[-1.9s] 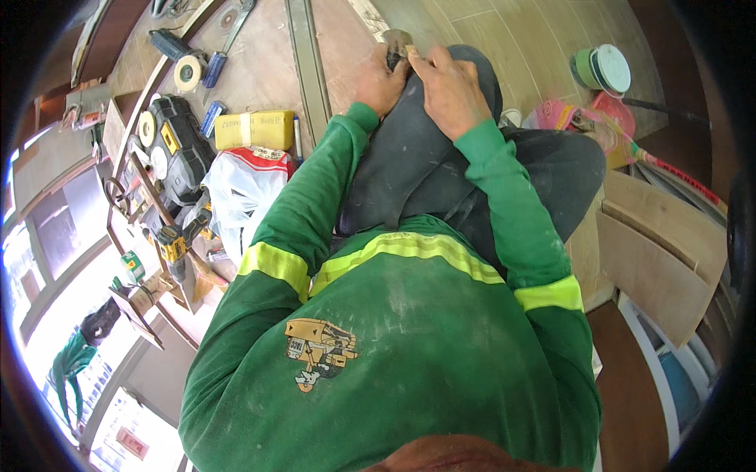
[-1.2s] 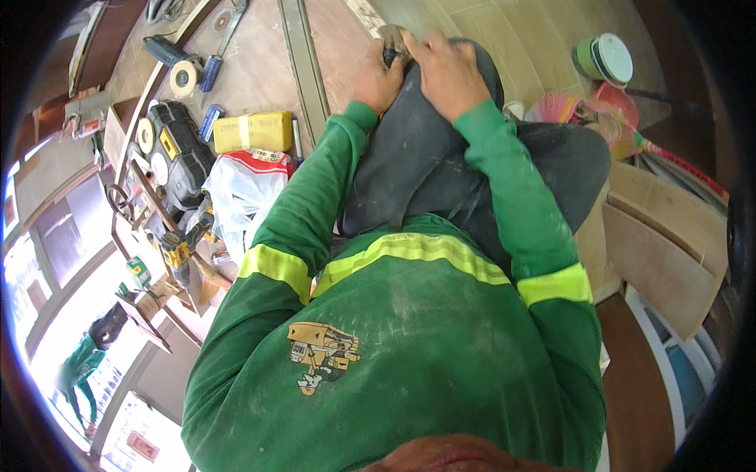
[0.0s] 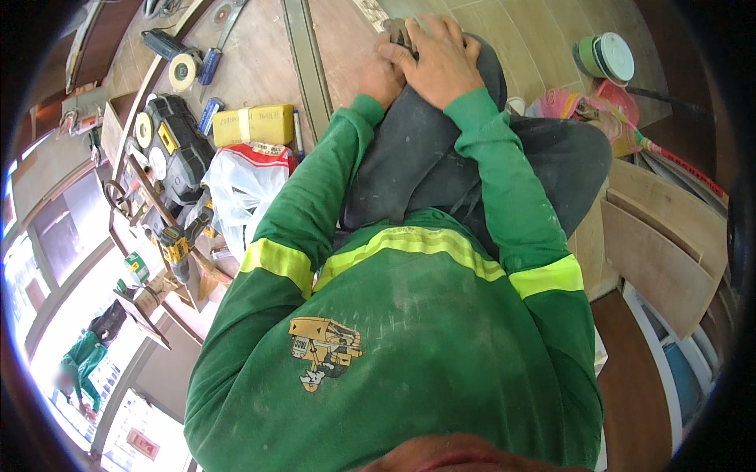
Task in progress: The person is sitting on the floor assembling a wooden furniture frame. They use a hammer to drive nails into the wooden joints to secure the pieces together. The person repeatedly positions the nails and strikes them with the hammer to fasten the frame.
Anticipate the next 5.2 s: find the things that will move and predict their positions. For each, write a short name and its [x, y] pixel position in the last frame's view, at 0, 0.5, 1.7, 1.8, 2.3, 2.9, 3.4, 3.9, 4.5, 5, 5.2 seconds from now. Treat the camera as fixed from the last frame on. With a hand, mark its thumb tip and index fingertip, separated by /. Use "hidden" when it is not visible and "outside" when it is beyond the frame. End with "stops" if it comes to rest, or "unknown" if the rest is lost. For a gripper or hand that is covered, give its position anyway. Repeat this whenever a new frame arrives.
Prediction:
claw hammer with wooden handle: [396, 39] [397, 46] [397, 44] [397, 40] [395, 42] [393, 46] [388, 48] [366, 48] [360, 67] [364, 64] [373, 52]
small folded piece of sandpaper: hidden hidden hidden hidden hidden hidden [413, 45] [410, 60] [409, 69] [443, 21] outside
left hand: [411, 58]/[400, 42] [415, 58]/[405, 46] [411, 56]/[403, 39] [412, 57]/[404, 44] [412, 59]/[401, 45] [410, 55]/[403, 42] [401, 50]/[392, 44] [386, 50]/[375, 46] [385, 64]/[374, 60] [386, 62]/[374, 50] [394, 53]/[384, 55]
right hand: [395, 62]/[415, 28] [393, 66]/[410, 28] [395, 63]/[417, 25] [390, 59]/[416, 22] [389, 66]/[420, 27] [393, 66]/[420, 28] [429, 36]/[439, 24] [490, 55]/[488, 65] [412, 73]/[418, 65] [443, 12]/[435, 13] outside

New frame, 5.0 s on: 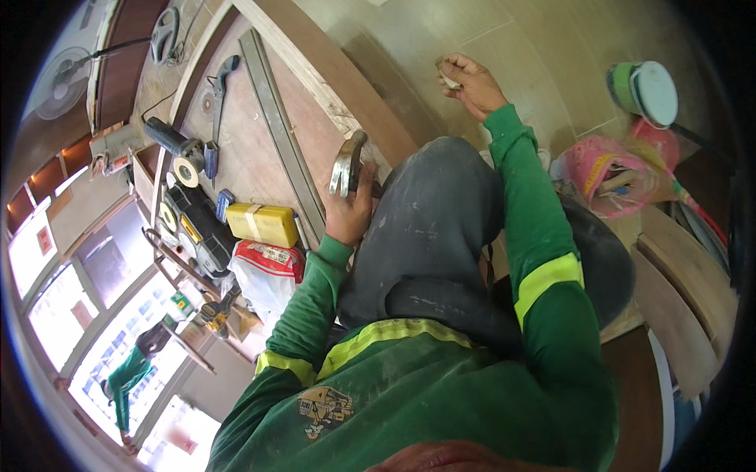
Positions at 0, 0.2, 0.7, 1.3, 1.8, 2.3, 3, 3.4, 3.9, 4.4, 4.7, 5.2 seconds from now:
claw hammer with wooden handle: [350, 171] [358, 152] [374, 139] [374, 136] [389, 135] stops
small folded piece of sandpaper: [446, 78] [471, 45] [450, 162] [378, 148] [395, 158] [410, 149] [396, 151] [383, 141] [388, 155] [396, 162] [400, 149] [408, 138]
left hand: [372, 167]/[360, 147] [379, 155]/[373, 150] [386, 146]/[370, 126] [385, 144]/[372, 133] [399, 146]/[382, 133] [397, 146]/[382, 129] [396, 146]/[380, 127] [395, 148]/[380, 130] stops
right hand: [446, 66]/[437, 67] [477, 36]/[440, 39] [454, 128]/[431, 127] [351, 149]/[365, 141] [384, 166]/[397, 155] [397, 159]/[401, 133] [407, 157]/[392, 130] [415, 164]/[388, 130] [404, 178]/[389, 143] [392, 172]/[396, 145] [401, 162]/[403, 138] [401, 149]/[401, 129]

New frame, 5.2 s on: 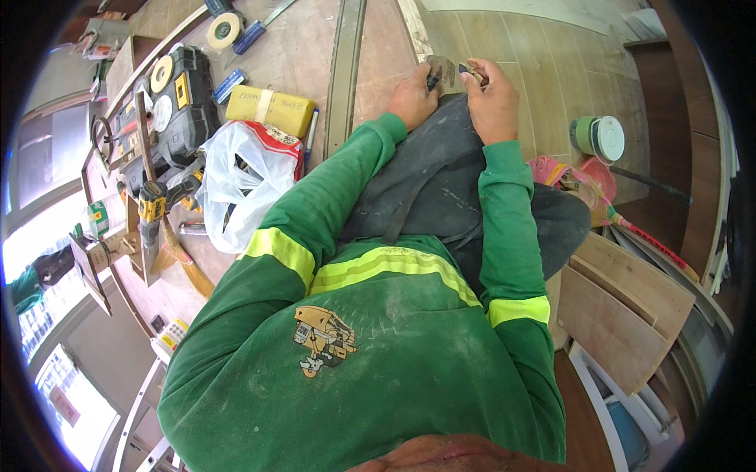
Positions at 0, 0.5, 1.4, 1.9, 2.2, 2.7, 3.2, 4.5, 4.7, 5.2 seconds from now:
small folded piece of sandpaper: [471, 72] [453, 75] [447, 70] [462, 76] [459, 69] [453, 78] [451, 81] hidden hidden hidden
right hand: [464, 76]/[467, 66] [456, 82]/[456, 73] [436, 87]/[456, 72] [447, 69]/[455, 71] [450, 60]/[455, 63] [452, 66]/[454, 68] [449, 69]/[453, 79] [451, 64]/[448, 81] [451, 62]/[448, 80] [449, 68]/[447, 87]

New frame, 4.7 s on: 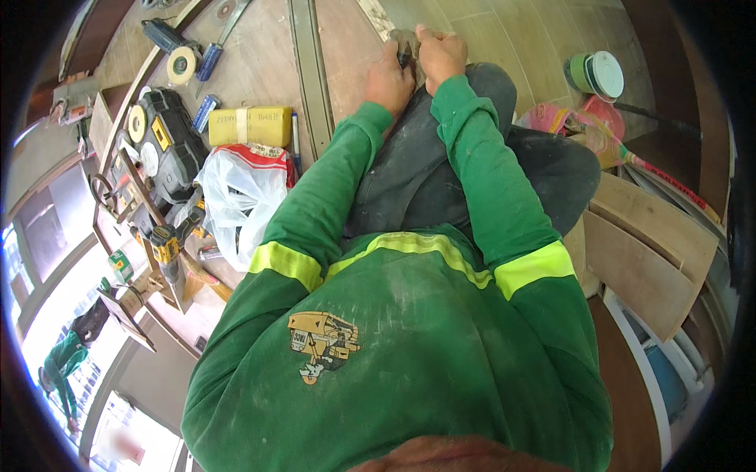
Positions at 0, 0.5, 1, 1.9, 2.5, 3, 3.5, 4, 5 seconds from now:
right hand: [416, 35]/[418, 54] [415, 41]/[419, 62] [412, 44]/[419, 59] [406, 42]/[414, 57] [407, 39]/[410, 64] [403, 41]/[409, 56] [406, 36]/[412, 57] [398, 34]/[401, 50] [393, 25]/[394, 40]

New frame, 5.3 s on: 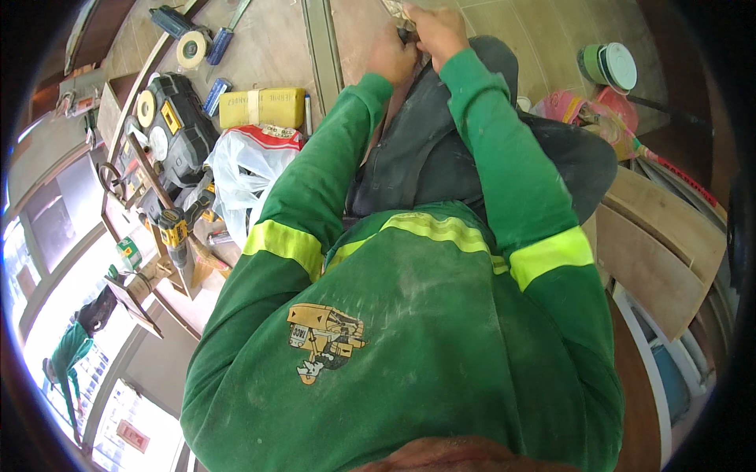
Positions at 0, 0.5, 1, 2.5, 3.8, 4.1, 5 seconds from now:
right hand: [407, 7]/[413, 27] [420, 8]/[419, 24] [410, 18]/[422, 35] [411, 15]/[430, 27] [422, 7]/[435, 19] [425, 3]/[432, 15] [415, 13]/[432, 27]

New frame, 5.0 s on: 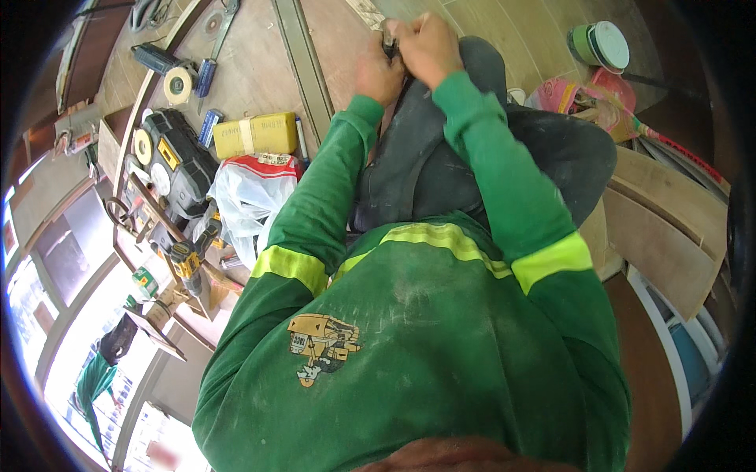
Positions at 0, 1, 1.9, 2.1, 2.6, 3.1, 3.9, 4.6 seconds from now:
claw hammer with wooden handle: [389, 46] [391, 44] [427, 79] [492, 93] [507, 86] [454, 68] [508, 84] [516, 96]
small folded piece of sandpaper: hidden hidden [580, 90] [574, 87] [579, 83] [579, 85] [560, 95] [547, 130]
left hand: [405, 51]/[389, 37] [399, 51]/[385, 36] [472, 85]/[457, 57] [526, 112]/[527, 85] [522, 113]/[558, 103] [486, 89]/[510, 64] [540, 117]/[545, 77] [536, 131]/[537, 107]
right hand: [390, 23]/[410, 34] [391, 19]/[410, 28] [583, 80]/[578, 81] [580, 85]/[575, 82] [587, 93]/[577, 82] [586, 98]/[578, 89] [561, 116]/[564, 105] [552, 129]/[547, 118]

